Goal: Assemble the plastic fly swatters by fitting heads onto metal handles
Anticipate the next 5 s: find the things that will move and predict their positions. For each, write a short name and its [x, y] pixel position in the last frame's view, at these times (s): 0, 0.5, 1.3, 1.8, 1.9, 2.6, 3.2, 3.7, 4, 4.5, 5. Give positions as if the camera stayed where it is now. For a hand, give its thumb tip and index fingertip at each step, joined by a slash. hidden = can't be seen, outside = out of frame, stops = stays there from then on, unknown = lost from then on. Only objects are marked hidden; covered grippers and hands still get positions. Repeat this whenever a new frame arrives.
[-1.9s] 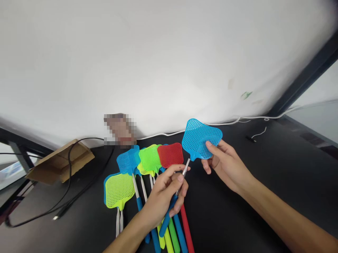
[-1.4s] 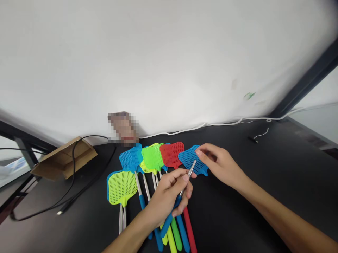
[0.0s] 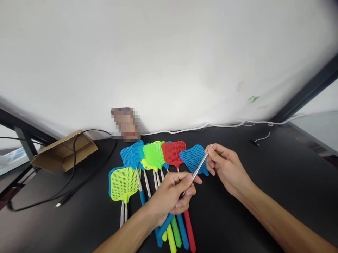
blue fly swatter head: [193, 159] [193, 159] [195, 158] [205, 143] [210, 133] [202, 137] [196, 135] [193, 138] [195, 139] [202, 137] [200, 138]
metal handle with blue grip: [182, 195] [175, 195] [172, 196] [176, 196] [177, 196] [177, 197] [171, 192] [164, 196] [169, 192] [173, 197] [168, 202]
left hand: [194, 174]/[201, 185] [190, 171]/[194, 184] [181, 163]/[187, 169] [184, 165]/[189, 173] [185, 166]/[191, 173] [189, 168]/[194, 177] [186, 168]/[195, 178] [185, 167]/[194, 178] stops
right hand: [207, 146]/[206, 154] [192, 164]/[194, 178] [194, 159]/[201, 143] [210, 143]/[216, 155] [213, 140]/[214, 151] [203, 151]/[200, 152] [200, 154]/[202, 161] [196, 157]/[198, 166] [196, 155]/[200, 166] [197, 154]/[196, 165] [196, 157]/[194, 167]

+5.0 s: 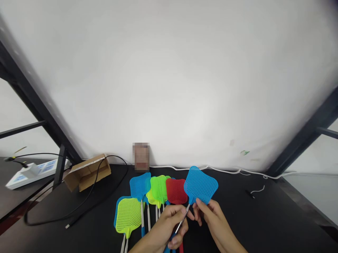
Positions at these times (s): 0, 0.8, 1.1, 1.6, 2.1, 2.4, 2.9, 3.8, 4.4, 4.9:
blue fly swatter head: [200, 186] [206, 195] [190, 180] [163, 176] [147, 183] [134, 188] stops
metal handle with blue grip: [175, 234] [174, 242] [176, 236] [153, 227] [148, 233] [142, 229] stops
blue fly swatter head: hidden hidden hidden hidden hidden hidden hidden hidden [164, 175] [182, 167]
telescopic metal rod: hidden hidden hidden [169, 221] [169, 221] [169, 221] [169, 221] [175, 219] [174, 203] [188, 193]
blue handle grip: outside outside outside outside outside outside outside outside outside [203, 245]
green fly swatter: [162, 200] [162, 200] [162, 200] [162, 200] [162, 200] [162, 200] [163, 202] [163, 191] [172, 178] [188, 173]
red fly swatter: [177, 201] [177, 201] [177, 201] [177, 201] [177, 201] [176, 209] [177, 202] [177, 198] [177, 198] [168, 198]
left hand: [188, 206]/[193, 218] [194, 216]/[196, 232] [184, 203]/[187, 209] [159, 199]/[163, 200] [151, 204]/[155, 197] [154, 197]/[156, 192] [158, 196]/[158, 197] [169, 202]/[171, 203] [179, 220]/[181, 219] [188, 230]/[184, 232]
right hand: [197, 199]/[194, 209] [199, 204]/[204, 220] [198, 201]/[196, 216] [179, 228]/[180, 235] [170, 231]/[175, 237] [174, 232]/[176, 237] [177, 235]/[177, 238] [175, 221]/[176, 231] [180, 214]/[173, 203] [187, 203]/[183, 202]

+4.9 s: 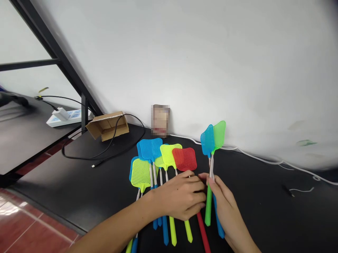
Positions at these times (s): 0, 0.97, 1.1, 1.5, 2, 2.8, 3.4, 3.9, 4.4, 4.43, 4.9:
blue fly swatter head: [208, 140] [202, 160] [201, 161] [218, 142] [205, 142] [183, 135] [171, 134] [158, 115] [197, 132] [201, 135] [214, 159]
telescopic metal rod: [211, 169] [205, 185] [205, 184] [224, 176] [213, 175] [199, 173] [193, 171] [178, 156] [193, 182] [194, 185] [187, 202]
blue handle grip: [218, 219] [213, 221] [214, 222] [232, 213] [227, 215] [218, 209] [215, 200] [212, 190] [209, 195] [212, 195] [217, 187]
green fly swatter: [215, 148] [191, 164] stops
red fly swatter: [187, 168] [168, 169] [174, 166] stops
left hand: [206, 204]/[200, 204] [196, 200]/[187, 197] [199, 198]/[191, 193] [206, 208]/[202, 195] [203, 184]/[200, 183] [205, 176]/[206, 181] [198, 172]/[200, 177] [174, 145]/[176, 151] [198, 168]/[194, 178] [200, 171]/[194, 181] [201, 185]/[187, 188]
right hand: [209, 178]/[201, 175] [202, 190]/[214, 205] [202, 188]/[215, 202] [218, 180]/[222, 192] [212, 185]/[207, 173] [208, 189]/[199, 196] [206, 198]/[197, 198] [206, 190]/[203, 199] [203, 191]/[206, 205] [205, 190]/[211, 204] [213, 185]/[215, 185]

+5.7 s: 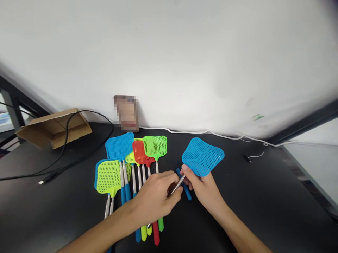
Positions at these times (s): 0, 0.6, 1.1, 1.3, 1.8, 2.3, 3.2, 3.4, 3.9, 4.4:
blue fly swatter head: [202, 157] [204, 155] [204, 160] [201, 162] [199, 158] [212, 147] [188, 163] stops
telescopic metal rod: [167, 200] [162, 200] [159, 206] [156, 207] [157, 210] [152, 198] [167, 181] [168, 173] [168, 178] [170, 185]
left hand: [180, 187]/[171, 194] [182, 176]/[183, 190] [181, 174]/[186, 192] [182, 175]/[184, 193] [184, 176]/[181, 194] [166, 162]/[171, 173] [174, 165]/[165, 166] [172, 165]/[169, 165] [173, 168]/[175, 167] [174, 176]/[174, 168]
right hand: [184, 166]/[186, 177] [193, 156]/[188, 166] [188, 169]/[182, 166] [185, 172]/[179, 164] [191, 162]/[182, 164] [207, 152]/[212, 163] [172, 188]/[180, 197] [172, 186]/[180, 192] [182, 182]/[187, 186] [184, 184]/[186, 185]

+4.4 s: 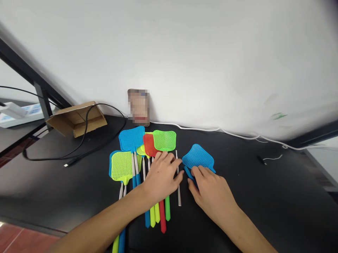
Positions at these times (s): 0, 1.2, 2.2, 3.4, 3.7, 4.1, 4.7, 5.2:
telescopic metal rod: [178, 179] [173, 153] [167, 149] [175, 156] [175, 156] [172, 158] [172, 162] [178, 159]
blue handle grip: [191, 177] [193, 175] [196, 176] [196, 179] [194, 181] [193, 184] [187, 185] [188, 192]
left hand: [183, 170]/[183, 163] [174, 148]/[175, 155] [167, 144]/[170, 148] [184, 160]/[185, 164] [185, 163]/[186, 166] [169, 147]/[174, 157] [171, 152]/[175, 161] [186, 167]/[188, 174]
right hand: [192, 179]/[194, 180] [193, 176]/[194, 179] [194, 176]/[194, 176] [192, 178]/[191, 173] [190, 180]/[189, 176] [188, 184]/[187, 181] [187, 184]/[187, 189] [187, 180]/[188, 188]

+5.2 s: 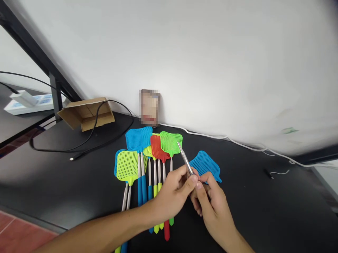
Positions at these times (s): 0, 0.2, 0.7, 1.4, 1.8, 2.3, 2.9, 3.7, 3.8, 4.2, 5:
telescopic metal rod: [187, 164] [187, 160] [192, 166] [195, 171] [197, 184] [201, 184] [204, 186] [189, 191] [189, 191] [204, 188] [191, 189]
blue handle grip: [199, 200] [179, 197] hidden hidden [165, 216] [163, 217] [159, 218] [159, 219] [158, 220] [156, 225] [159, 221]
left hand: [197, 173]/[198, 180] [190, 165]/[188, 182] [195, 168]/[201, 173] [197, 171]/[202, 176] [202, 180]/[203, 195] [203, 180]/[201, 199] [204, 186]/[200, 203] [201, 177]/[201, 195] [201, 176]/[201, 195] [205, 188]/[199, 203] [199, 175]/[200, 194]
right hand: [196, 187]/[196, 195] [208, 174]/[208, 177] [203, 175]/[215, 162] [212, 166]/[220, 160] [207, 179]/[200, 176] [213, 172]/[209, 178] [234, 164]/[229, 167] [203, 176]/[199, 186] [202, 176]/[199, 188] [234, 162]/[228, 164] [207, 175]/[203, 167]

